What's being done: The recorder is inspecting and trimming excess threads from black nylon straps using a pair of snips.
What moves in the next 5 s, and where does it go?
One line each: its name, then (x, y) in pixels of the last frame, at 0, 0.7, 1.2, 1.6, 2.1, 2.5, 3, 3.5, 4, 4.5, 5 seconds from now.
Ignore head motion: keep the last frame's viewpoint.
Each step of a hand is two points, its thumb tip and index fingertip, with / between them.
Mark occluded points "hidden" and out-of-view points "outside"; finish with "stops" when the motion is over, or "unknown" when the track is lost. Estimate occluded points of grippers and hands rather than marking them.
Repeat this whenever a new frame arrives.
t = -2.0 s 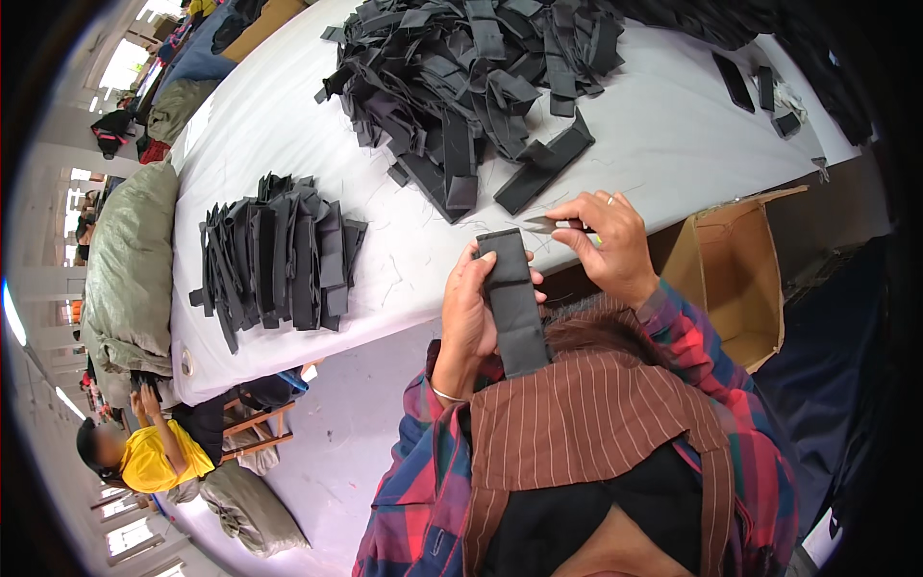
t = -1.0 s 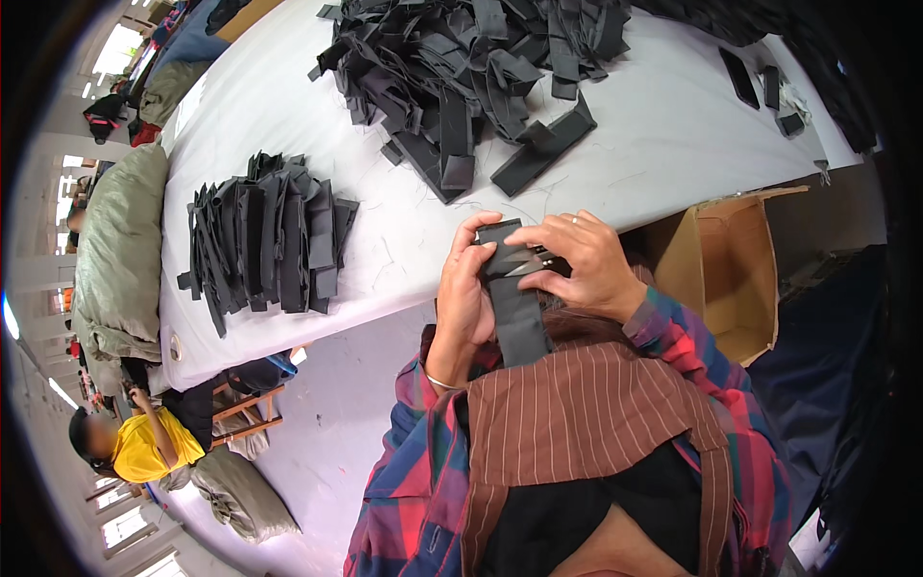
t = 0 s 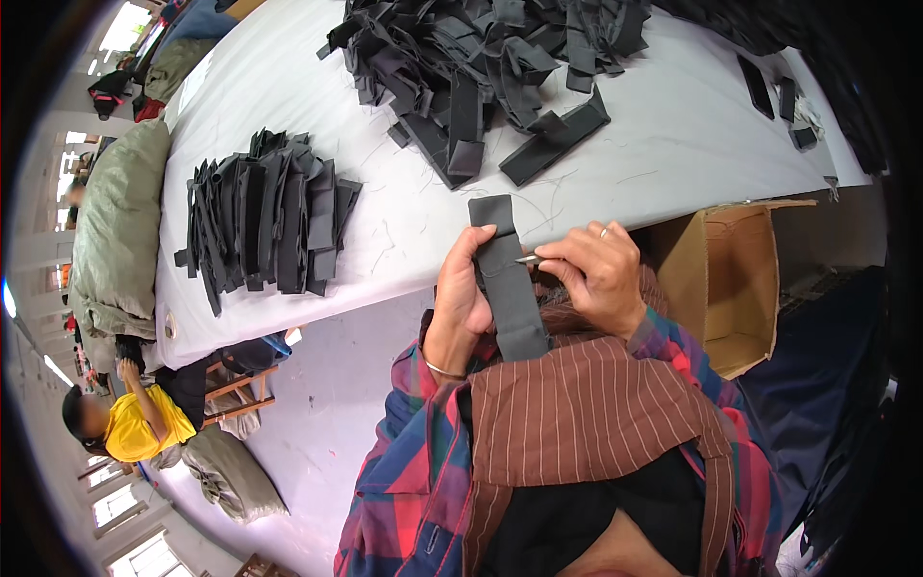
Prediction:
black nylon strap: (508, 280) (519, 291) (518, 301) (522, 298) (529, 286) (521, 284) (519, 290) (522, 293) (526, 294) (533, 293) (541, 294)
thread snips with green tie: (542, 260) (531, 264) (557, 269) (573, 242) (559, 211) (563, 234) (568, 261) (565, 278) (580, 257) (600, 253) (585, 283)
left hand: (488, 226)/(506, 226) (474, 219)/(508, 223) (494, 279)/(493, 242) (498, 250)/(538, 247) (516, 236)/(548, 260) (503, 225)/(529, 238) (520, 227)/(525, 246) (524, 230)/(519, 252) (535, 232)/(521, 258) (538, 230)/(541, 240) (548, 230)/(541, 248)
right hand: (547, 265)/(549, 251) (531, 261)/(528, 250) (531, 285)/(531, 234) (549, 249)/(535, 230) (529, 226)/(529, 242) (552, 247)/(564, 236) (546, 263)/(551, 253) (538, 283)/(551, 269) (566, 244)/(580, 244) (562, 257)/(575, 243) (562, 295)/(566, 288)

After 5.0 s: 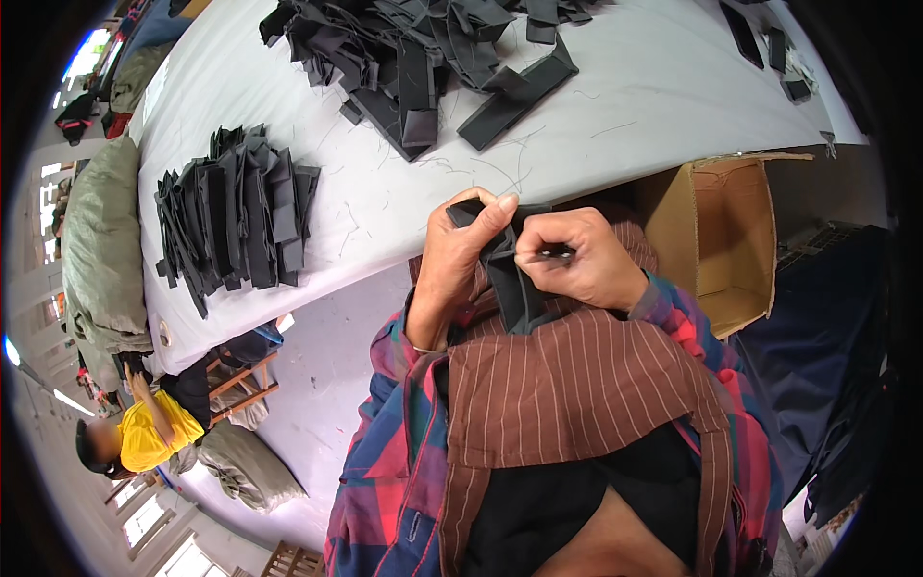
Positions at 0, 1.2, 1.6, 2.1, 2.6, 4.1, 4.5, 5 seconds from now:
black nylon strap: (505, 268) (508, 271) (502, 277) (511, 268) (511, 246) (496, 234) (501, 229) (489, 223)
thread snips with green tie: (552, 254) (544, 244) (540, 249) (554, 212) (583, 209) (533, 234) (550, 243) (562, 276)
left hand: (506, 199)/(502, 219) (491, 197)/(491, 221) (499, 200)/(489, 222) (524, 219)/(508, 180) (503, 260)/(518, 214) (493, 224)/(491, 186) (492, 217)/(488, 187) (453, 202)/(444, 177)
right hand: (529, 268)/(532, 260) (537, 256)/(547, 233) (537, 260)/(549, 239) (533, 226)/(526, 202) (560, 218)/(558, 204) (516, 244)/(514, 224) (528, 237)/(534, 228) (544, 266)/(541, 271)

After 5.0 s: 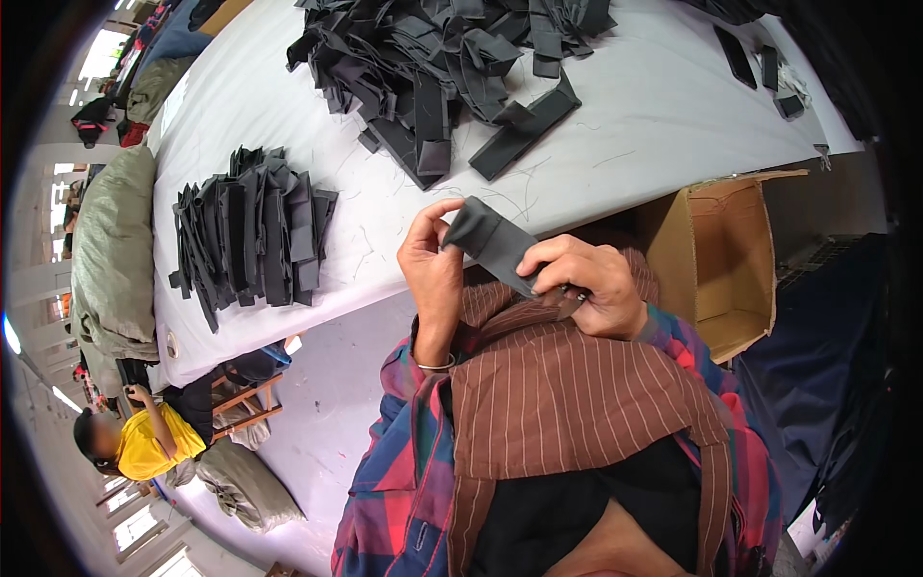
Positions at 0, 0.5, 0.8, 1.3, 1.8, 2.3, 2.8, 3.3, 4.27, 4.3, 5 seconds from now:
black nylon strap: (499, 248) (501, 250) (493, 263) (478, 280) (473, 273) (482, 270) (486, 267) (490, 262) (470, 221) (468, 218) (438, 227)
thread snips with green tie: (567, 296) (559, 252) (574, 203) (515, 293) (526, 275) (539, 251) (539, 253) (517, 261) (524, 292) (525, 289) (525, 277)
left hand: (464, 229)/(457, 204) (499, 247)/(506, 235) (486, 259)/(488, 225) (457, 276)/(466, 270) (471, 275)/(473, 262) (476, 280)/(488, 264) (474, 280)/(493, 262) (478, 281)/(492, 265) (460, 248)/(447, 226) (458, 248)/(446, 223) (428, 226)/(420, 214)
right hand: (549, 287)/(547, 290) (519, 252)/(524, 251) (537, 209)/(536, 207) (512, 291)/(497, 282) (505, 294)/(500, 261) (535, 259)/(528, 242) (536, 264)/(530, 248) (522, 268)/(514, 248) (530, 275)/(509, 266) stops

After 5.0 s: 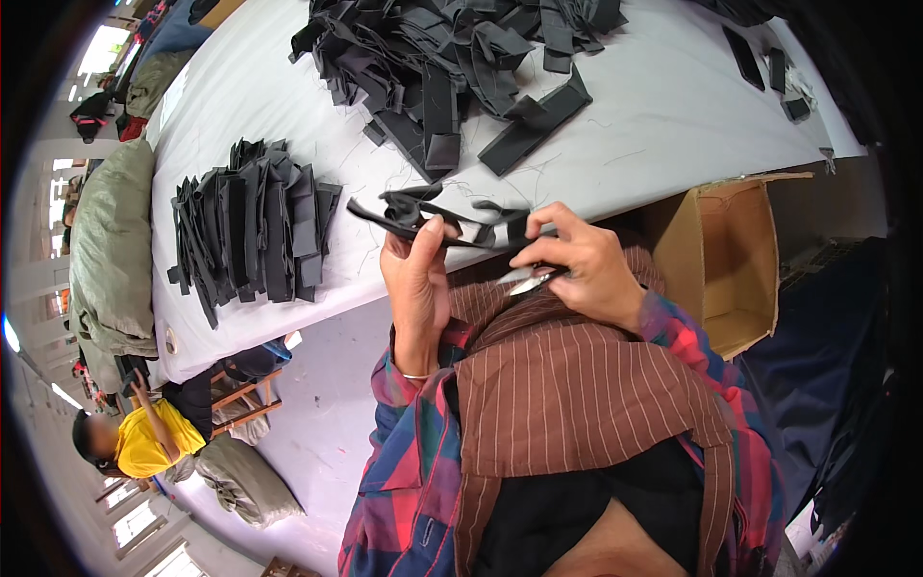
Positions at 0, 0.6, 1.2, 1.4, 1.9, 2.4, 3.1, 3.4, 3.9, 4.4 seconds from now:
black nylon strap: (447, 224) (438, 220) (443, 223) (443, 226) (446, 222) (465, 231) (497, 261) (494, 274) (491, 263) (493, 259)
thread snips with green tie: (535, 276) (531, 230) (514, 229) (499, 225) (485, 221) (542, 209) (503, 191) (511, 210) (546, 245) (532, 264)
left hand: (437, 222)/(429, 210) (464, 241)/(424, 207) (473, 249)/(429, 211) (478, 253)/(432, 216) (481, 251)/(437, 212) (470, 224)/(432, 204) (487, 242)/(467, 195) (476, 253)/(480, 219) (481, 253)/(483, 230) (488, 257)/(464, 204)
right hand: (546, 275)/(527, 265) (529, 236)/(530, 221) (520, 237)/(516, 221) (510, 232)/(507, 221) (504, 228)/(506, 225) (548, 215)/(533, 195) (520, 193)/(502, 176) (527, 206)/(517, 196) (556, 248)/(542, 231) (543, 264)/(537, 253)

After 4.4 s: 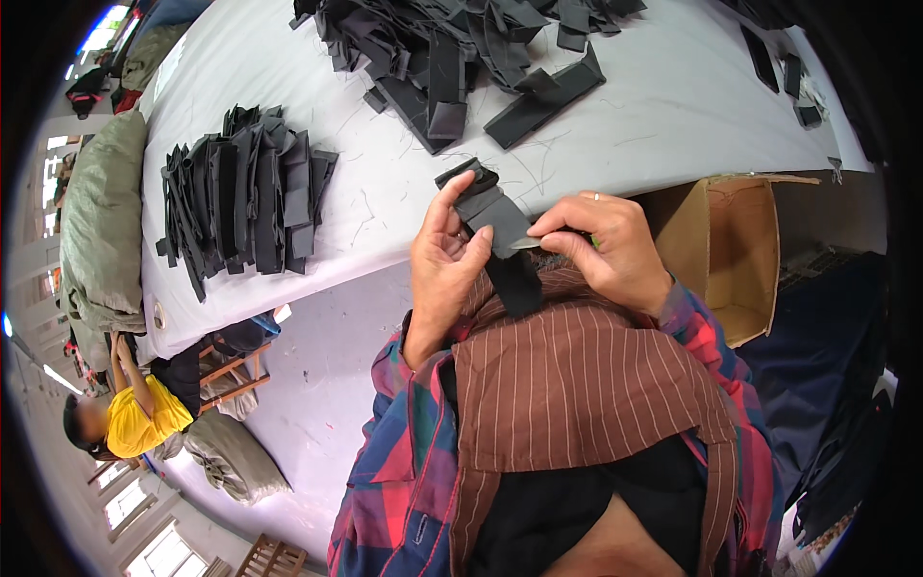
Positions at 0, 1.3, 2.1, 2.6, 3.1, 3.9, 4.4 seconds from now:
thread snips with green tie: (539, 241) (548, 221) (538, 229) (536, 232) (529, 231) (582, 153) (530, 250)
left hand: (493, 231)/(469, 174) (503, 254)/(492, 206) (504, 254)/(487, 195) (505, 253)/(489, 195) (505, 253)/(489, 195) (511, 250)/(496, 192) (481, 206)/(494, 226)
right hand: (550, 242)/(546, 230) (559, 224)/(552, 210) (544, 232)/(548, 222) (545, 233)/(549, 227) (546, 233)/(544, 223) (555, 160)/(561, 159) (538, 242)/(527, 237)

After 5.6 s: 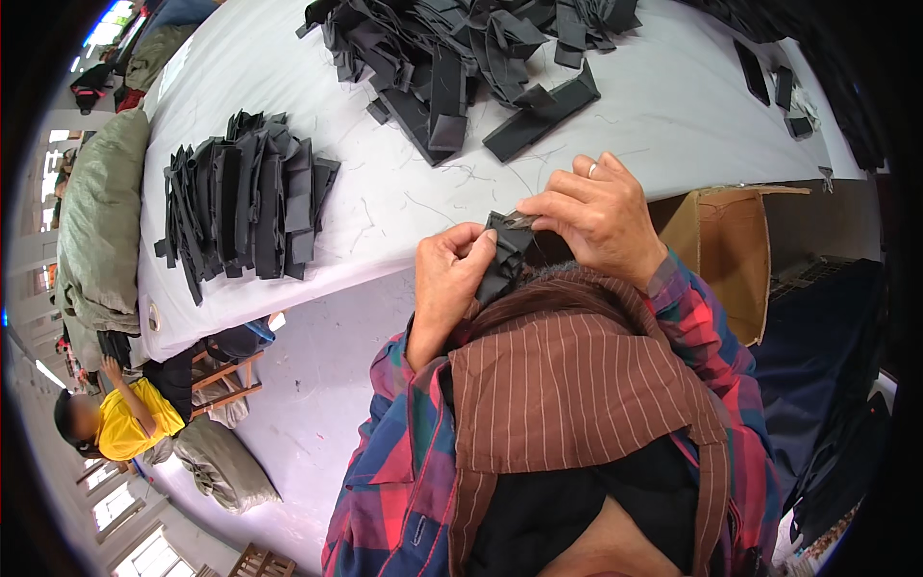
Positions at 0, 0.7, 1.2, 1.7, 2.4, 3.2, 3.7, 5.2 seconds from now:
black nylon strap: (505, 255) (495, 253) (497, 255) (463, 200) (464, 198) (428, 186) (428, 187) (514, 238)
thread snips with green tie: (525, 221) (540, 218) (530, 223) (567, 223) (536, 235) (532, 219) (525, 225) (550, 263)
left hand: (491, 234)/(498, 246) (468, 230)/(483, 239) (472, 231)/(488, 241) (468, 249)/(448, 233) (482, 240)/(447, 238) (467, 226)/(444, 240) (467, 228)/(446, 243) (493, 261)/(470, 243)
right hand: (539, 225)/(533, 208) (555, 224)/(555, 205) (549, 229)/(548, 213) (566, 232)/(562, 211) (537, 242)/(543, 225) (529, 229)/(536, 206) (528, 233)/(533, 218) (550, 266)/(548, 253)

